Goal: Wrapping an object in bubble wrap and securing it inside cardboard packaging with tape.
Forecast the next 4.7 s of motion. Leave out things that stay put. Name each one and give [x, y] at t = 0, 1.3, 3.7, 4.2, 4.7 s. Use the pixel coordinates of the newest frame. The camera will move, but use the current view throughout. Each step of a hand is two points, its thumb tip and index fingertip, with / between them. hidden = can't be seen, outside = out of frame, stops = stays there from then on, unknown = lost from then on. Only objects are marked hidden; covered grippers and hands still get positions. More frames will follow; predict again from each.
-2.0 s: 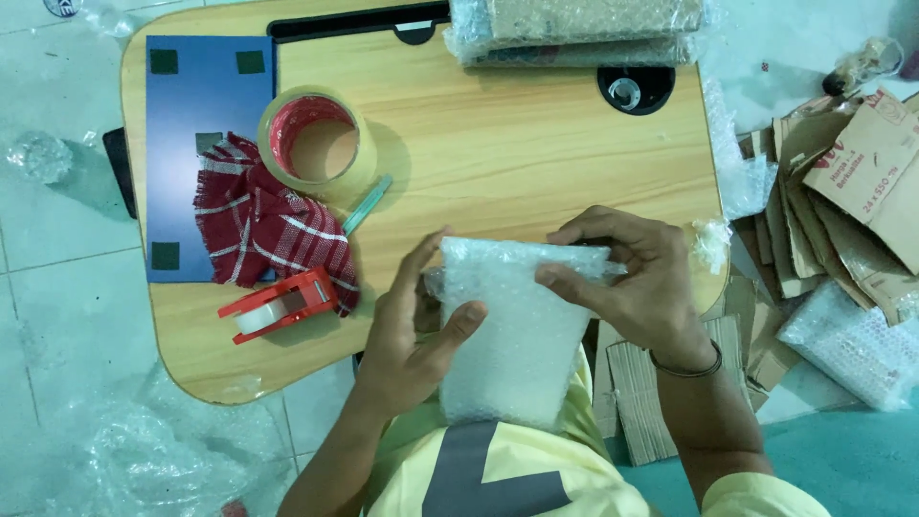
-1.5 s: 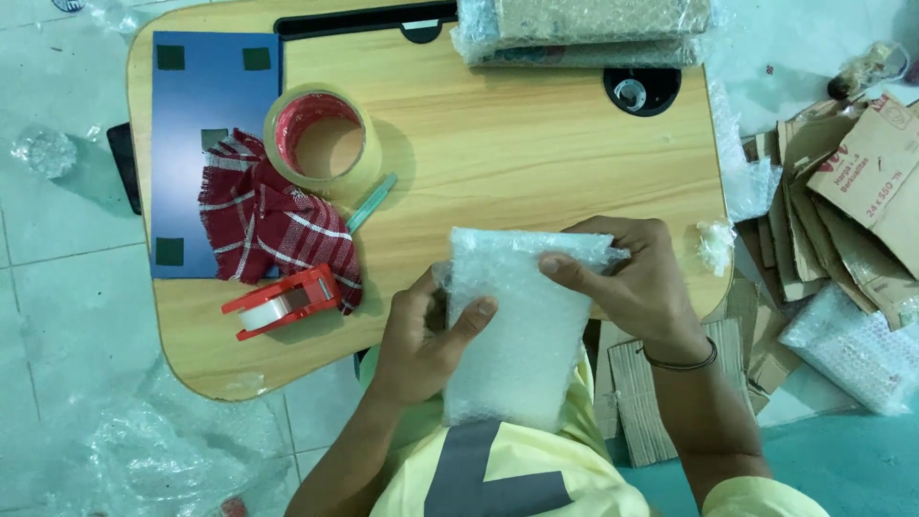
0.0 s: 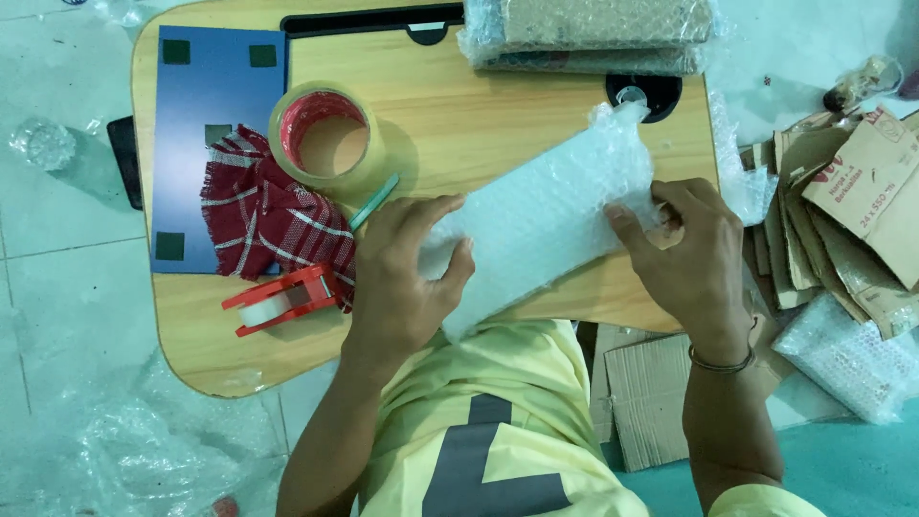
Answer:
bubble-wrapped flat white item: [543, 223] [593, 224] hidden hidden [670, 150]
cardboard sheet with red print: hidden hidden [528, 136] [354, 128] [362, 147]
left hand: [463, 244]/[457, 201] [702, 324]/[716, 289] [456, 234]/[429, 146] [331, 248]/[273, 171] [336, 271]/[259, 194]
right hand: [614, 214]/[651, 194] outside [846, 266]/[849, 191] [539, 254]/[531, 137] [554, 267]/[612, 109]

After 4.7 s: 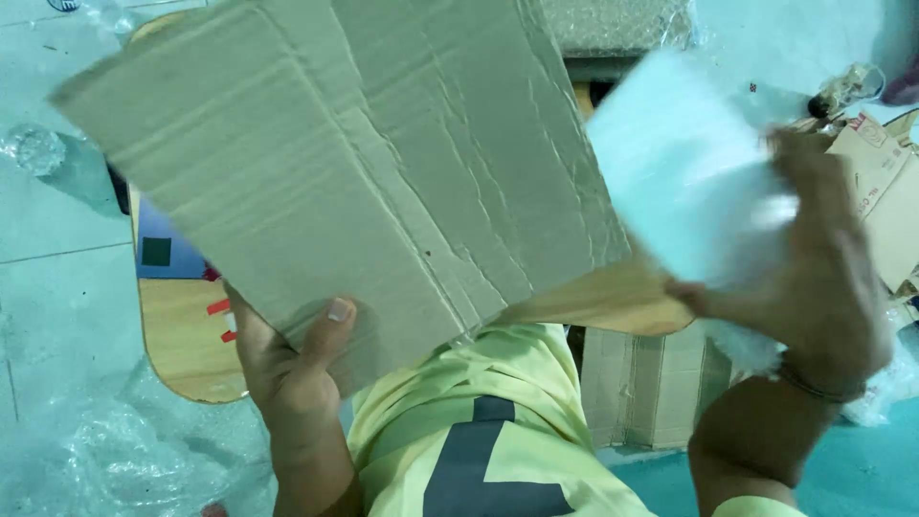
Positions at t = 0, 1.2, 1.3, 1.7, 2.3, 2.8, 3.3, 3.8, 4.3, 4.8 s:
bubble-wrapped flat white item: [696, 187] [537, 200] [538, 201] [533, 205] [572, 198] [570, 179] [568, 190] [570, 187] [548, 208] [454, 140]
cardboard sheet with red print: [366, 180] [437, 238] [438, 239] [456, 234] [518, 202] [515, 203] [525, 224] [530, 225] [494, 245] [477, 259]
roll of clear packing tape: [309, 142] [309, 142] [309, 142] [309, 142] [309, 142] [309, 142] [309, 142] [309, 142] [312, 138] [537, 153]
left hand: [340, 314]/[255, 233] [454, 295]/[426, 231] [454, 295]/[425, 229] [476, 304]/[449, 214] [582, 266]/[533, 205] [540, 263]/[518, 270] [517, 257]/[536, 181] [564, 266]/[536, 178] [396, 178]/[349, 149] [516, 227]/[522, 199]
right hand: [567, 299]/[627, 139] [495, 255]/[591, 187] [497, 258]/[587, 190] [500, 267]/[577, 193] [611, 219]/[608, 181] [570, 224]/[589, 194] [561, 229]/[583, 199] [565, 227]/[590, 198] [532, 245]/[554, 223] [511, 255]/[526, 236]

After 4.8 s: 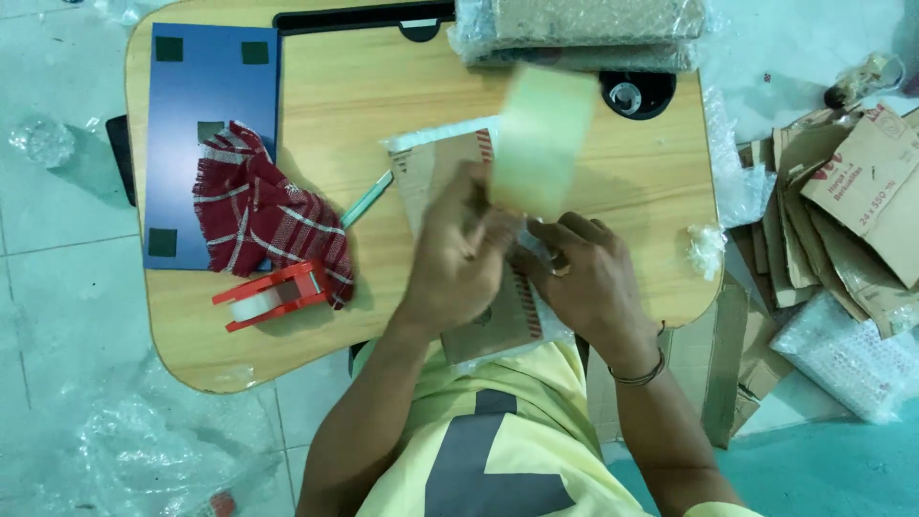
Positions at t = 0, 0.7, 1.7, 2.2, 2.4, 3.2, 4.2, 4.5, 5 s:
bubble-wrapped flat white item: [459, 132] [496, 131] stops
cardboard sheet with red print: [481, 251] [451, 217] stops
roll of clear packing tape: [540, 141] [547, 193] [552, 194] [553, 199] [553, 201] [551, 190] stops
left hand: [518, 214]/[524, 187] [501, 245]/[537, 204] [544, 256]/[553, 245] [542, 254]/[550, 248] [540, 253]/[550, 250] [538, 250]/[548, 231] [551, 246]/[546, 229] [550, 245]/[549, 230] [543, 242]/[548, 225]
right hand: [515, 247]/[530, 229] [557, 258]/[567, 218] [579, 244]/[578, 237] [582, 250]/[584, 240] [584, 256]/[590, 240] [584, 234]/[587, 228] [603, 219]/[589, 242] [600, 232]/[580, 257] [545, 242]/[588, 205]

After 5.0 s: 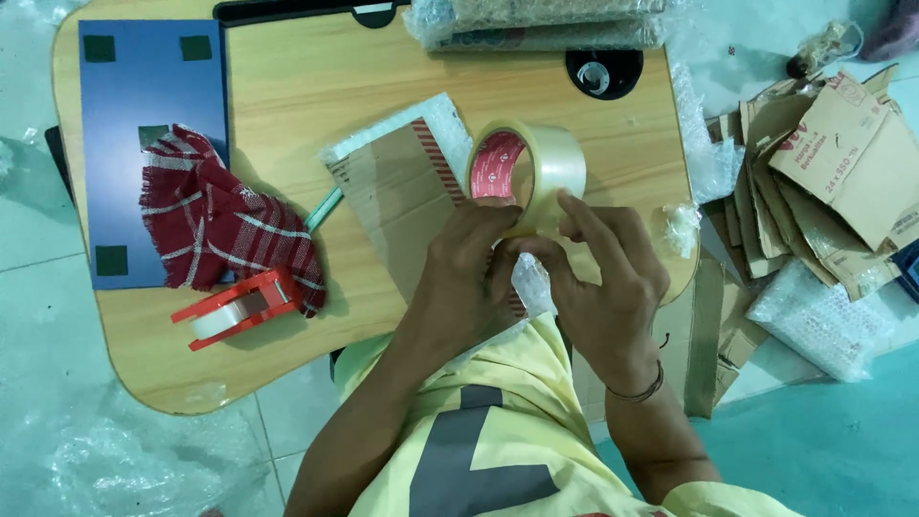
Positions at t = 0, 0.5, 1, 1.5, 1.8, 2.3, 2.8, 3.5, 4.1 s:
roll of clear packing tape: [526, 175] [525, 174] [527, 174] [529, 175] [524, 183] [523, 222] [521, 205] [514, 214] [520, 215]
left hand: [522, 234]/[526, 216] [530, 235]/[524, 219] [531, 234]/[531, 219] [530, 232]/[523, 219] [535, 239]/[521, 221] [535, 282]/[495, 265] [516, 265]/[489, 225] [531, 288]/[498, 230] [522, 280]/[493, 228]
right hand: [524, 235]/[565, 194] [557, 210]/[564, 202] [566, 208]/[558, 222] [554, 222]/[550, 237] [572, 216]/[557, 236] [602, 184]/[592, 207] [579, 161]/[583, 146] [604, 118]/[593, 124] [668, 116]/[632, 95]

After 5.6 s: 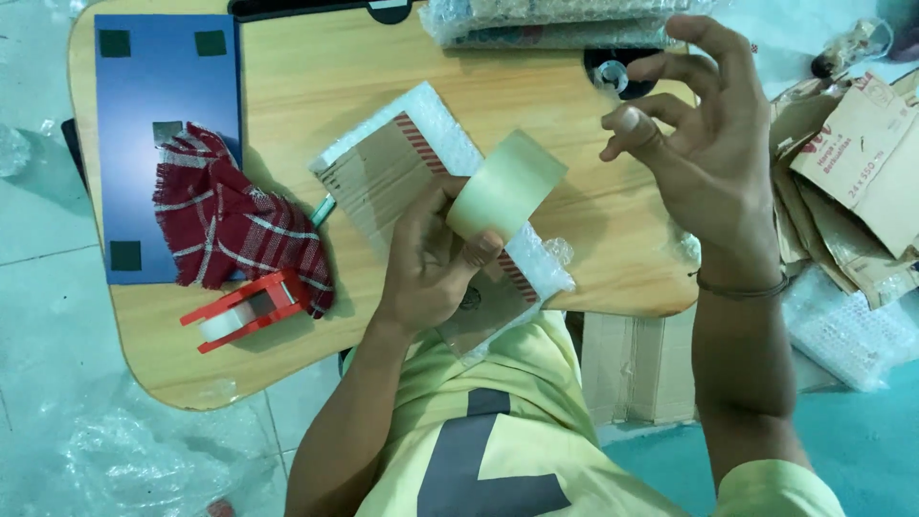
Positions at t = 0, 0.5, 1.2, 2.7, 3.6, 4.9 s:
bubble-wrapped flat white item: [454, 149] [454, 149] [529, 238] [404, 281] [406, 276] [358, 270]
cardboard sheet with red print: [399, 204] [399, 204] [455, 278] [471, 230] [447, 226] [450, 219]
roll of clear packing tape: [505, 190] [513, 183] [457, 143] [431, 352] [422, 358] [416, 295]
left hand: [502, 240]/[487, 199] [511, 238]/[498, 197] [439, 197]/[427, 146] [438, 423]/[413, 374] [429, 422]/[408, 377] [433, 333]/[413, 298]
right hand: [622, 122]/[679, 24] [659, 93]/[656, 56] [502, 291]/[540, 227] [512, 292]/[498, 269] [503, 293]/[468, 257] [494, 273]/[460, 245]

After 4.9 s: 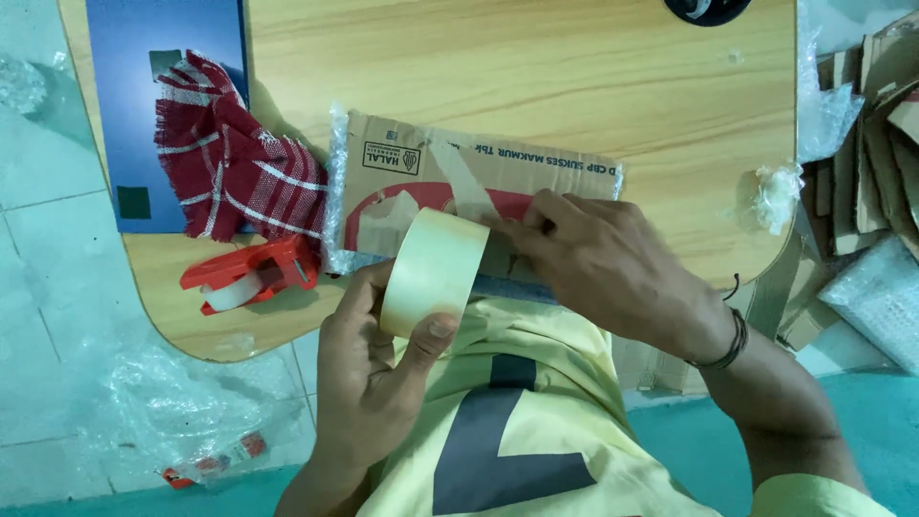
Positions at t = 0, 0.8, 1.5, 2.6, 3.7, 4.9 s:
bubble-wrapped flat white item: [359, 263] [384, 269] [403, 273] [440, 275] [443, 225] [453, 220]
cardboard sheet with red print: [477, 197] [459, 201] [452, 202] [451, 200] [473, 172] [476, 150]
roll of clear packing tape: [434, 276] [439, 302] [454, 317] [447, 345] [483, 319] [469, 308]
left hand: [450, 322]/[431, 277] [458, 357]/[435, 302] [484, 369]/[447, 314] [469, 383]/[450, 369] [504, 400]/[487, 360] [493, 369]/[476, 318]
right hand: [525, 249]/[488, 214] [502, 251]/[491, 232] [472, 240]/[492, 199] [492, 219]/[499, 206] [597, 252]/[531, 197] [560, 265]/[535, 89]

